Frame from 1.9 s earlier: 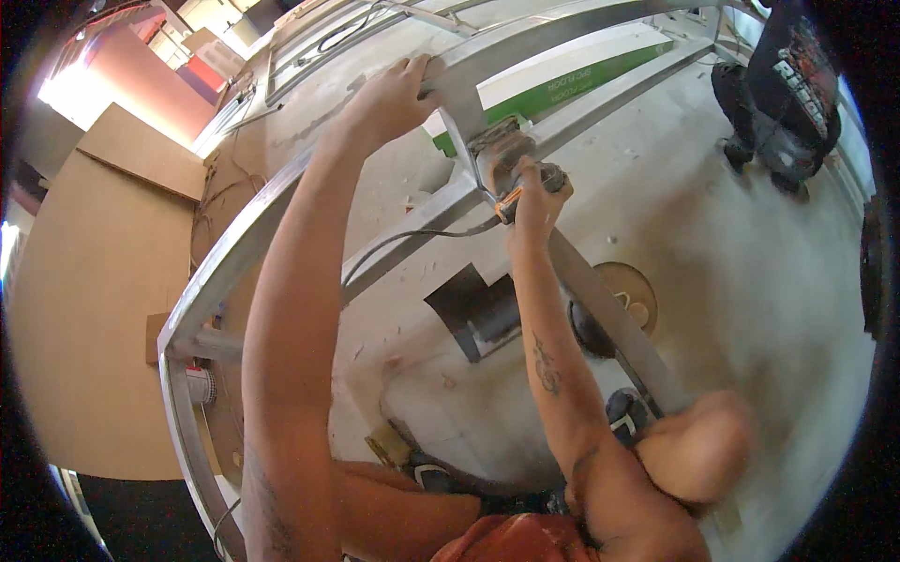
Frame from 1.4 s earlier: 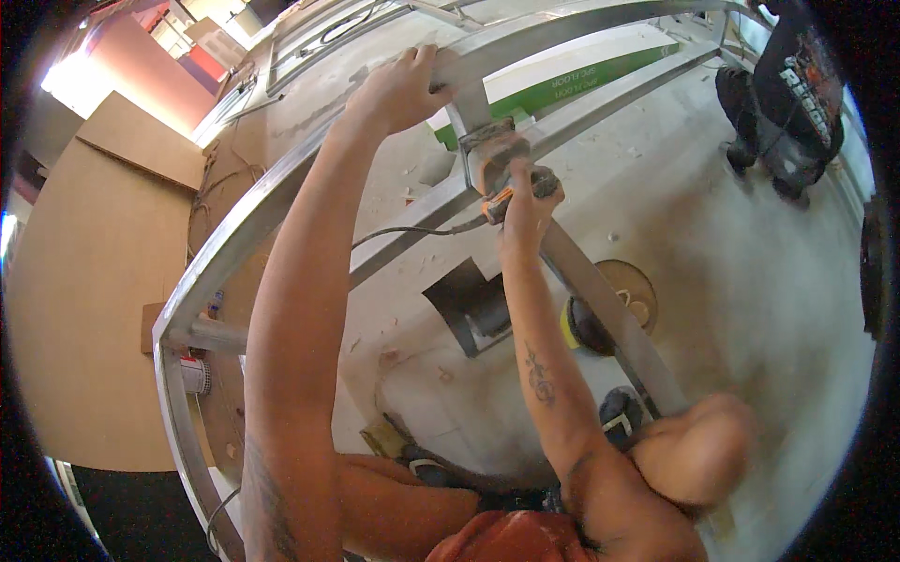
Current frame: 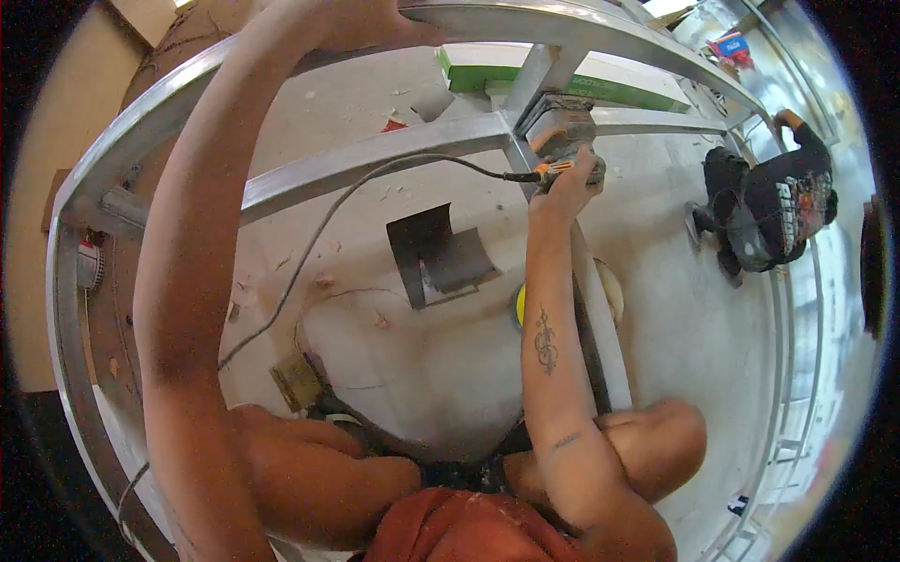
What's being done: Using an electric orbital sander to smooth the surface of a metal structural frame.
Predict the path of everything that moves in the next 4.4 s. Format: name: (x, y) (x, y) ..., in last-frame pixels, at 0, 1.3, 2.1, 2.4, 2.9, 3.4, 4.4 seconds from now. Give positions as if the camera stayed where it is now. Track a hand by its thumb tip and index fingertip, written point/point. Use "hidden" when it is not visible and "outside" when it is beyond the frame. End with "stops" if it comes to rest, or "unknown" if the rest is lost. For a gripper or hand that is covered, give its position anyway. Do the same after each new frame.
orange and grey corded orbital sander: (564, 139) (561, 143) (561, 143) (558, 141) (604, 142) (578, 171) (548, 151)
left hand: (437, 33)/outside (431, 42)/outside (432, 40)/outside (433, 36)/outside (433, 37)/outside (448, 16)/outside (432, 26)/(417, 18)
right hand: (586, 142)/(591, 154) (577, 148)/(586, 165) (578, 145)/(585, 160) (575, 143)/(582, 161) (631, 141)/(645, 161) (580, 107)/(590, 130) (550, 93)/(557, 124)

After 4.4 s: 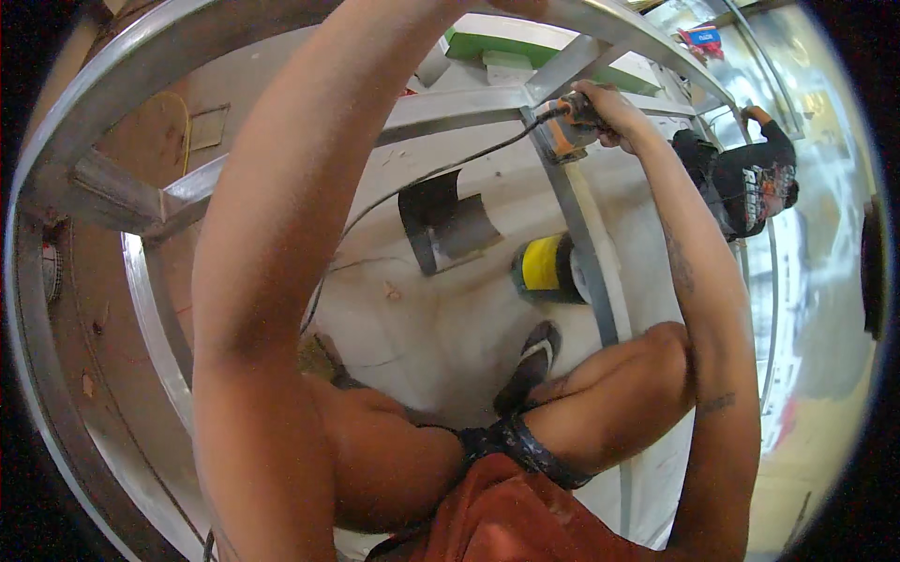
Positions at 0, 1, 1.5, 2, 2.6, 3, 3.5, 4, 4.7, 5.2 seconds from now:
orange and grey corded orbital sander: (570, 126) (577, 120) (579, 122) (558, 120) (568, 121) (578, 126) (574, 139) (579, 131) (570, 128) (498, 100)
left hand: (535, 3)/outside (539, 7)/outside (553, 12)/outside (535, 7)/outside (552, 16)/outside (554, 21)/outside unknown
right hand: (579, 75)/(581, 104) (587, 63)/(585, 96) (581, 69)/(578, 95) (557, 62)/(566, 71) (562, 63)/(569, 73) (571, 70)/(572, 85) (574, 79)/(569, 98) (576, 79)/(575, 96) (562, 93)/(565, 107) (501, 90)/(491, 42)

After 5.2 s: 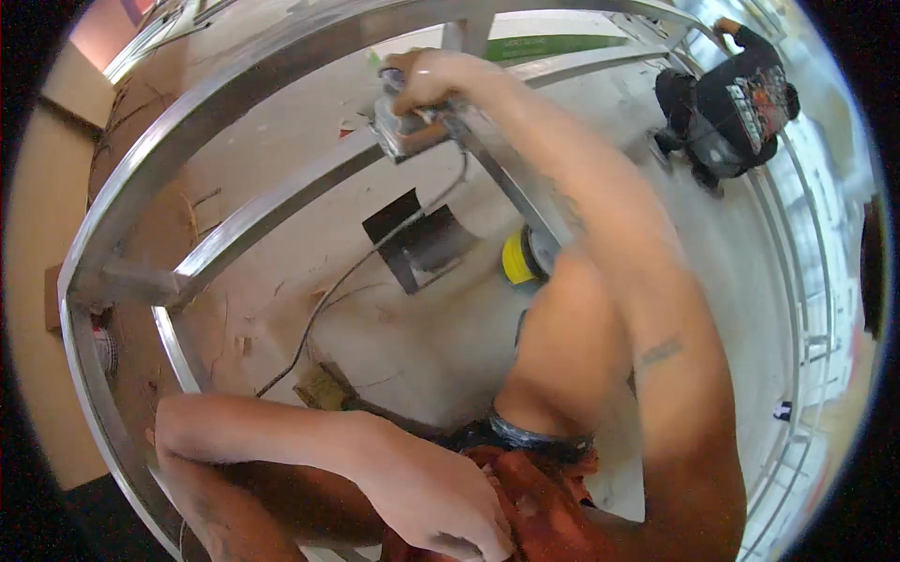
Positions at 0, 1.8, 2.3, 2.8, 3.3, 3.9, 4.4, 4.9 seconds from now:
orange and grey corded orbital sander: (408, 117) (384, 101) (408, 96) (408, 97) (337, 148) (307, 156) (274, 205) (415, 103)
left hand: outside/(471, 552) (489, 451)/(485, 389) (286, 210)/(268, 183) (252, 217)/(241, 225) (235, 218)/(229, 232) (195, 217)/(191, 215) (216, 225)/(214, 229) (252, 207)/(240, 227)
right hand: (401, 108)/(386, 68) (388, 76)/(378, 68) (393, 73)/(381, 47) (388, 81)/(381, 54) (328, 137)/(304, 117) (285, 143)/(287, 124) (255, 204)/(238, 177) (404, 88)/(387, 65)

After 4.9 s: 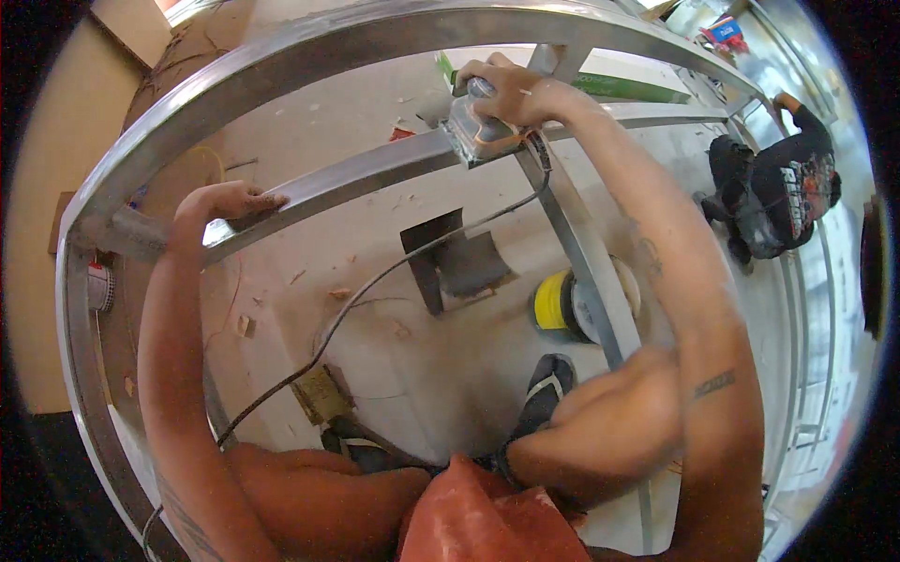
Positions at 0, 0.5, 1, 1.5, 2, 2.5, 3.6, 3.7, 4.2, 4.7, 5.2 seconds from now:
orange and grey corded orbital sander: (482, 124) (470, 106) (476, 116) (445, 127) (476, 118) (468, 107) (491, 98) stops
left hand: (286, 195)/(268, 211) (292, 196)/(272, 217) (291, 194)/(270, 213) (434, 106)/(429, 88) (423, 104)/(430, 102) (443, 85)/(446, 92) (458, 76)/(444, 79) (461, 79)/(449, 82) stops
right hand: (474, 106)/(459, 76) (446, 74)/(447, 65) (454, 84)/(450, 60) (426, 113)/(441, 101) (437, 160)/(415, 121) (455, 216)/(437, 184) (538, 237)/(534, 229) stops

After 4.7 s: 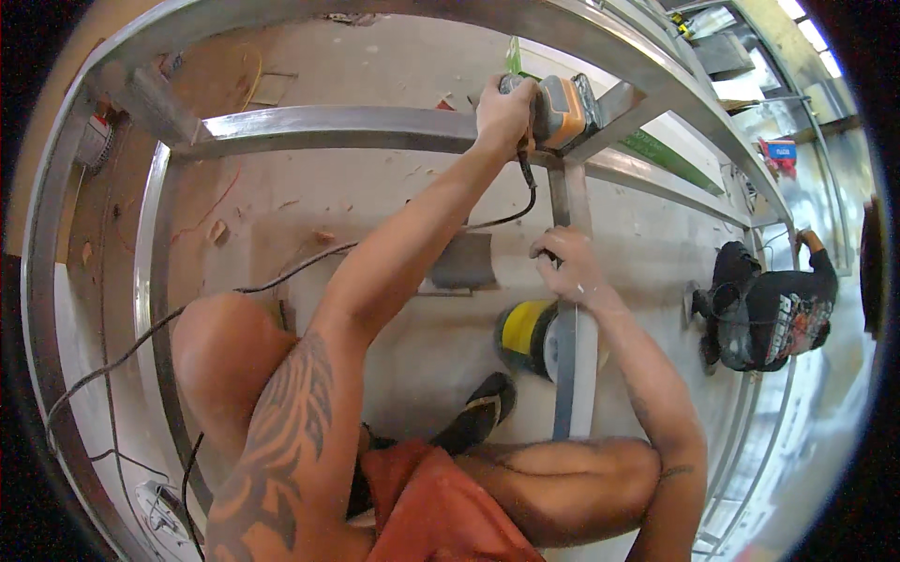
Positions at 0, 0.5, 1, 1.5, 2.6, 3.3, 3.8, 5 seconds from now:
orange and grey corded orbital sander: (554, 112) (550, 111) (550, 112) (581, 102) (554, 111) (556, 115) (554, 113) (513, 191)
left hand: (532, 85)/(511, 76) (530, 82)/(516, 79) (531, 83)/(515, 77) (554, 71)/(538, 68) (530, 83)/(513, 75) (532, 86)/(515, 78) (531, 82)/(514, 75) (511, 220)/(503, 192)
right hand: (544, 254)/(541, 250) (543, 256)/(540, 250) (540, 256)/(538, 249) (542, 254)/(539, 249) (539, 255)/(538, 248) (539, 258)/(540, 250) (542, 253)/(539, 247) (520, 210)/(521, 211)

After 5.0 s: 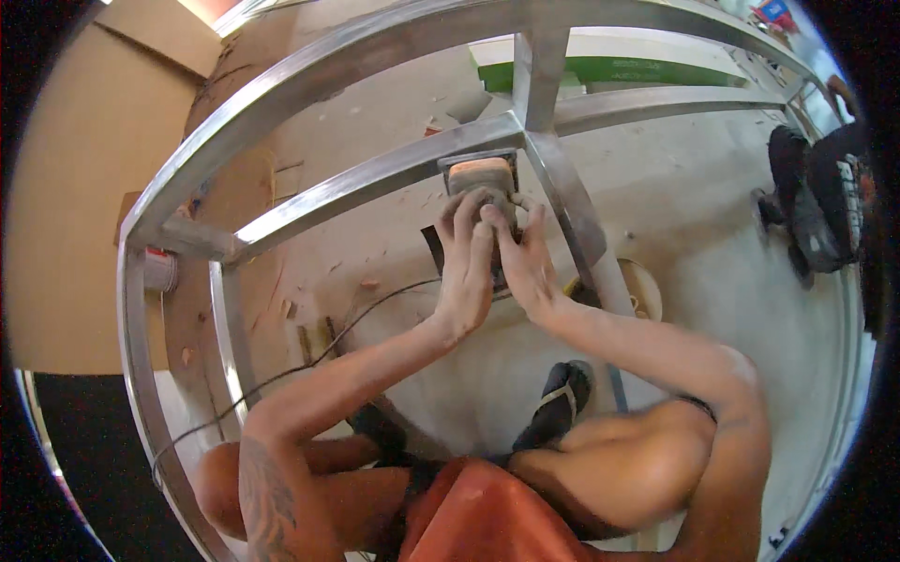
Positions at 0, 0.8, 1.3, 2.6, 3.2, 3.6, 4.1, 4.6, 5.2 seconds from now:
orange and grey corded orbital sander: (481, 190) (503, 186) (514, 183) (515, 182) (512, 187) (514, 185) (515, 191) (518, 186) (513, 196)
left hand: (480, 218)/(476, 193) (402, 187)/(384, 159) stops
right hand: (487, 205)/(510, 202) (501, 206)/(541, 199) (508, 205)/(545, 191) (511, 211)/(553, 192) (508, 216)/(549, 196) (509, 213)/(551, 193) (515, 217)/(551, 200) stops

